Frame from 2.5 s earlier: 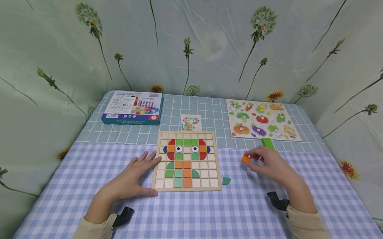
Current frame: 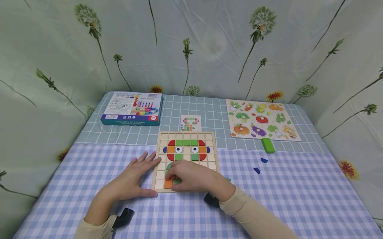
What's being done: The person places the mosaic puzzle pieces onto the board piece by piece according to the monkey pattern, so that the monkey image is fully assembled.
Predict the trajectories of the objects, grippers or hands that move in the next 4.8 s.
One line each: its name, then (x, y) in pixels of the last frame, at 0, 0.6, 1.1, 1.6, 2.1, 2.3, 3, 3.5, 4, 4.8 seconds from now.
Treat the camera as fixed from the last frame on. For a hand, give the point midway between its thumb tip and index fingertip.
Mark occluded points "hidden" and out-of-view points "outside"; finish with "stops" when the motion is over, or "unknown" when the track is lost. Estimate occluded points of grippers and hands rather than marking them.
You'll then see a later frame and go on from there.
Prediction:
green quarter-circle tile: (229, 180) (229, 180) (229, 180) (229, 180) (229, 180) (226, 180) (227, 179) (227, 176) (226, 175) (182, 176)
right hand: (166, 186) (166, 187) (173, 184) (212, 171) (224, 183) (225, 184) (226, 182) (227, 180) (227, 179) (182, 180)

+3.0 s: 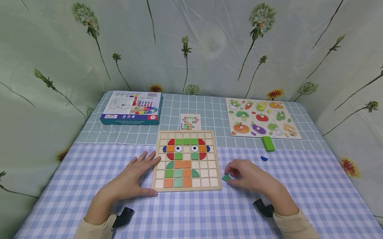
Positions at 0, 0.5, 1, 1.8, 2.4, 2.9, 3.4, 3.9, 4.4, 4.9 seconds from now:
green quarter-circle tile: (226, 178) (227, 175) (226, 174) (181, 176) (162, 181) stops
right hand: (225, 181) (227, 179) (227, 178) (182, 179) (163, 184) (161, 186) (160, 186) (162, 185) (187, 178) (234, 167)

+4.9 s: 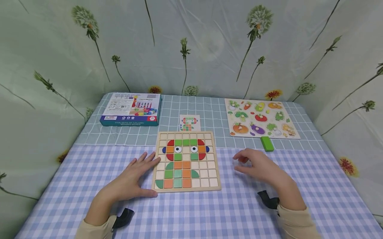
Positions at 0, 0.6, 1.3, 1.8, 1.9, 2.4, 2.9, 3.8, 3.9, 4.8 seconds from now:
blue semicircle tile: (256, 169) (256, 169) (253, 169) (252, 169) (252, 169) (245, 165) (221, 161) (183, 162) (177, 164) (161, 171)
right hand: (233, 167) (254, 174) (251, 174) (250, 174) (250, 174) (242, 170) (219, 164) (179, 166) (173, 167) (156, 175)

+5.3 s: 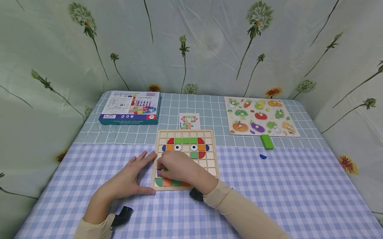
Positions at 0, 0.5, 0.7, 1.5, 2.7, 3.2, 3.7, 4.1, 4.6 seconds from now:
right hand: (156, 174) (155, 175) (157, 173) (224, 153) (260, 160) stops

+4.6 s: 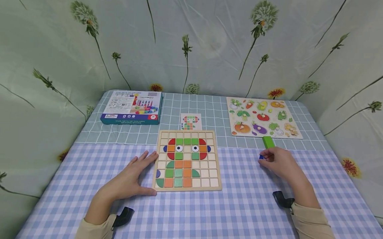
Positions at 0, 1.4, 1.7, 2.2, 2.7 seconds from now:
blue semicircle tile: (262, 157) (193, 155) (177, 159) (163, 163) (161, 163)
right hand: (260, 161) (189, 158) (172, 162) (158, 166) (157, 167)

